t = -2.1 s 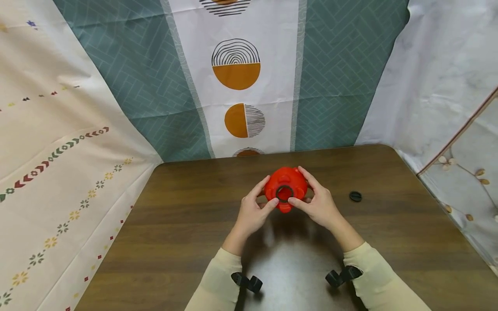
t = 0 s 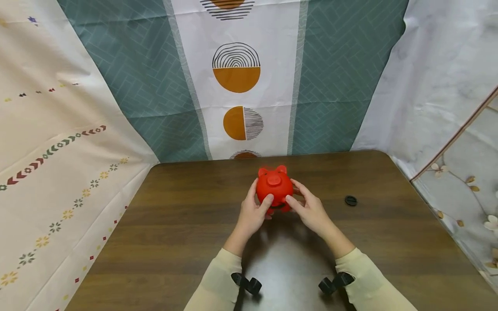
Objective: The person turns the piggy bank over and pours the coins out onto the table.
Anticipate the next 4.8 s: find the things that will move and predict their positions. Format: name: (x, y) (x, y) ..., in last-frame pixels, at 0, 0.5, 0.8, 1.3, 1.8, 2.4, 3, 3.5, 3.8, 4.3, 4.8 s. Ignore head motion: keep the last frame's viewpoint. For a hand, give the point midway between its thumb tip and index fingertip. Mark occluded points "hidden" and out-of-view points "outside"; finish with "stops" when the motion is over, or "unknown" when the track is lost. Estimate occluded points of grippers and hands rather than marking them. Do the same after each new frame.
red piggy bank: (274, 187) (274, 183) (274, 184) (283, 177) (281, 187) (280, 188) (281, 185) (280, 182) (280, 188) stops
left hand: (264, 186) (264, 185) (263, 184) (274, 181) (271, 187) (272, 186) (272, 183) (271, 181) (270, 185) stops
right hand: (286, 189) (288, 188) (285, 188) (293, 182) (289, 188) (289, 187) (289, 183) (287, 181) (286, 185) stops

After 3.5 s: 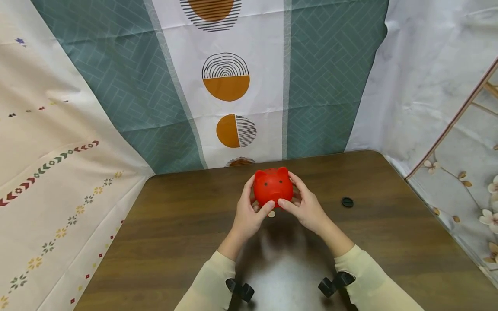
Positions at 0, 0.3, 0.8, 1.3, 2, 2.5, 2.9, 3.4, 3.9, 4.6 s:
red piggy bank: (273, 187) (273, 194) (272, 195) (273, 192) (272, 193) (271, 197) (273, 194) (273, 187) (273, 195) (272, 195)

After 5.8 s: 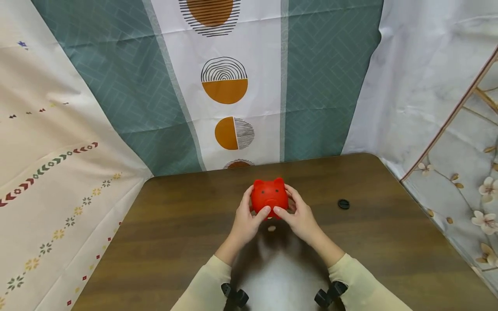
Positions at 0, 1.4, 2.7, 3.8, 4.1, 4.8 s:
left hand: (260, 196) (261, 192) (261, 190) (258, 189) (260, 186) (261, 190)
right hand: (276, 197) (277, 192) (275, 191) (277, 189) (278, 185) (279, 190)

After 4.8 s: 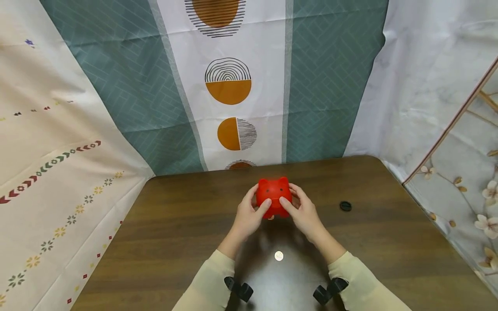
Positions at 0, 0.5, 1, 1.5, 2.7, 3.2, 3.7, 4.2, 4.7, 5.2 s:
red piggy bank: (274, 196) (274, 196) (273, 193) (272, 186) (273, 192) (273, 196) (275, 192) (274, 185) (274, 197) (276, 196)

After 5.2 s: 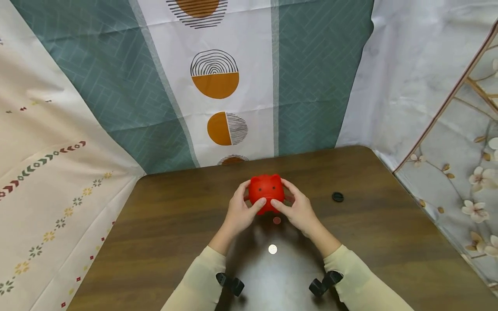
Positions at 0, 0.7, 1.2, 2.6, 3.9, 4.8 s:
red piggy bank: (266, 192) (263, 188) (264, 181) (264, 188) (268, 194) (266, 183)

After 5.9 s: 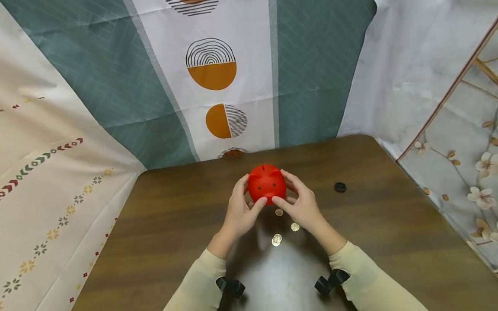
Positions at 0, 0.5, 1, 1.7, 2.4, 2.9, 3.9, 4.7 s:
red piggy bank: (267, 185) (265, 170) (264, 185) (265, 189) (267, 187) (261, 172) (240, 179) (242, 181)
left hand: (257, 187) (254, 180) (255, 184) (256, 190) (258, 188) (253, 175) (232, 181) (234, 183)
right hand: (275, 186) (274, 179) (270, 184) (271, 189) (273, 187) (269, 176) (248, 180) (248, 182)

